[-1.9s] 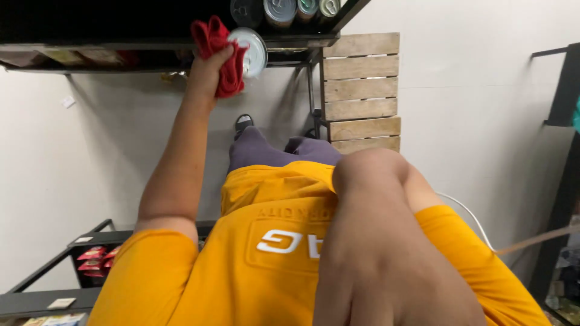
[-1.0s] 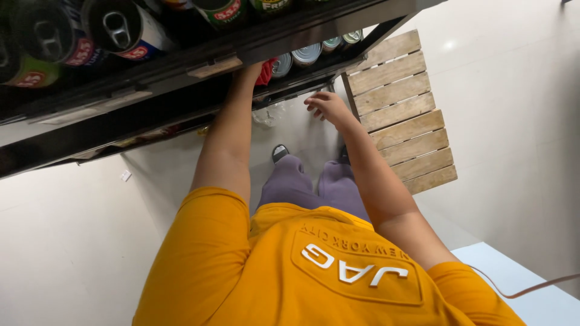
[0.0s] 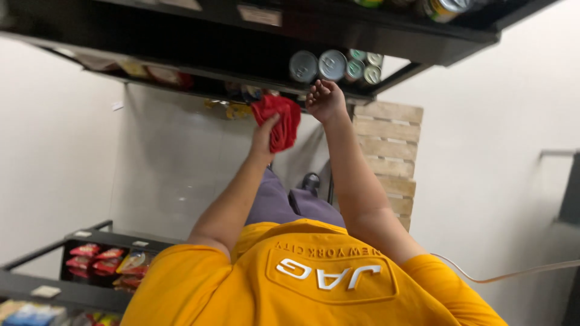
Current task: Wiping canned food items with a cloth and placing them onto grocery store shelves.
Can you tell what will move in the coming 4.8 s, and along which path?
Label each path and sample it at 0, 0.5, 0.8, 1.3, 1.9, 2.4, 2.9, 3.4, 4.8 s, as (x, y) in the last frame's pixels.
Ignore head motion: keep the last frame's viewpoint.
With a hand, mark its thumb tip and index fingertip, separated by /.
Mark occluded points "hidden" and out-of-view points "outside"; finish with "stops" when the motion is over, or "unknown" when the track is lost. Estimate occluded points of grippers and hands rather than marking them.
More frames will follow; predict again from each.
red cloth: (279, 120) (158, 134) (74, 190) (45, 175) (37, 127) (33, 88) (53, 67) (29, 83) outside
can with yellow and white label: hidden hidden hidden hidden hidden hidden hidden (48, 92) outside
left hand: (277, 113)/(274, 111) (152, 130)/(149, 123) (63, 183)/(67, 178) (33, 172)/(44, 169) (18, 119)/(39, 120) (11, 72)/(42, 79) (44, 55)/(67, 63) (12, 71)/(41, 79) outside
right hand: (321, 80)/(317, 83) (160, 240)/(179, 212) outside/(160, 315) (96, 177)/(115, 178) (99, 98)/(108, 101) (117, 74)/(129, 75) (122, 66)/(135, 74) (48, 91)/(52, 78) outside/(250, 316)

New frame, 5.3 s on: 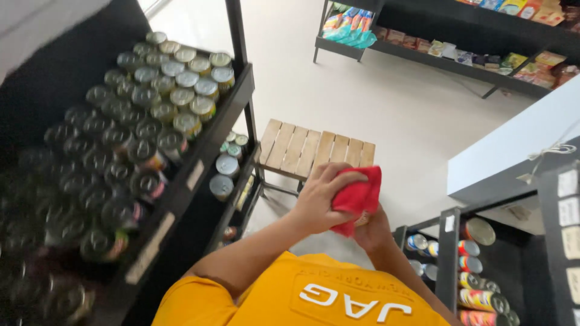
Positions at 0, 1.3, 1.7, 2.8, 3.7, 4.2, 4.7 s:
red cloth: (357, 195) (288, 80) (249, 97) (238, 154) (159, 182) (179, 170) (259, 121)
can with green-marked lid: hidden (305, 91) (257, 89) (252, 142) (180, 179) stops
can with yellow and white label: (362, 218) (335, 72) (298, 104) (281, 139) (261, 136) (244, 146) hidden
left hand: (360, 220)/(365, 179) (304, 74)/(292, 74) (271, 83)/(238, 88) (259, 145)/(230, 149) (167, 182)/(168, 186) (185, 167)/(184, 174) (285, 130)/(257, 110)
right hand: (363, 206)/(359, 191) (340, 64)/(333, 56) (309, 99)/(278, 87) (277, 135)/(259, 135) (251, 113)/(243, 135) (230, 124)/(224, 144) (239, 122)/(234, 128)

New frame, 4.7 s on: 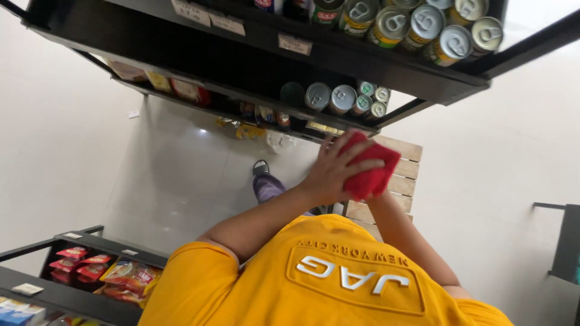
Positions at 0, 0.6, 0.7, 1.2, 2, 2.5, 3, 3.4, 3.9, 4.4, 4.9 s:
red cloth: (370, 167) (400, 176) (399, 175) (337, 138) (211, 121) (155, 144) (177, 146) (237, 173) (227, 155) (226, 173) (223, 178)
can with yellow and white label: hidden hidden hidden (387, 177) (190, 154) (138, 159) (180, 159) (232, 155) (268, 118) (267, 88) (257, 88)
left hand: (370, 200)/(382, 161) (399, 195)/(421, 167) (400, 197)/(421, 171) (330, 135)/(344, 131) (211, 124)/(231, 125) (173, 151)/(175, 129) (192, 162)/(177, 132) (236, 195)/(242, 174) (231, 162)/(226, 148) (231, 175)/(228, 171) (228, 178)/(224, 174)
right hand: (362, 141)/(353, 137) (379, 161)/(375, 142) (381, 160)/(375, 142) (426, 149)/(399, 118) (204, 170)/(230, 116) (184, 171)/(192, 126) (200, 179)/(222, 134) (241, 175)/(263, 142) (273, 137)/(288, 109) (273, 93)/(280, 76) (265, 99)/(274, 71)

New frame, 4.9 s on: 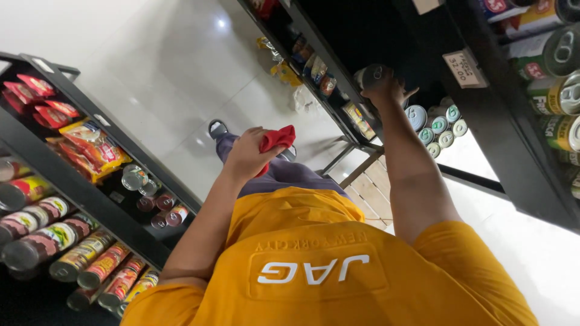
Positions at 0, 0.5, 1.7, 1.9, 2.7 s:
red cloth: (276, 141) (230, 119) outside outside outside
can with yellow and white label: (370, 78) (375, 89) hidden hidden hidden
left hand: (284, 148)/(277, 137) (239, 113)/(234, 108) outside outside outside
right hand: (359, 90)/(387, 70) (286, 123)/(289, 100) outside outside outside

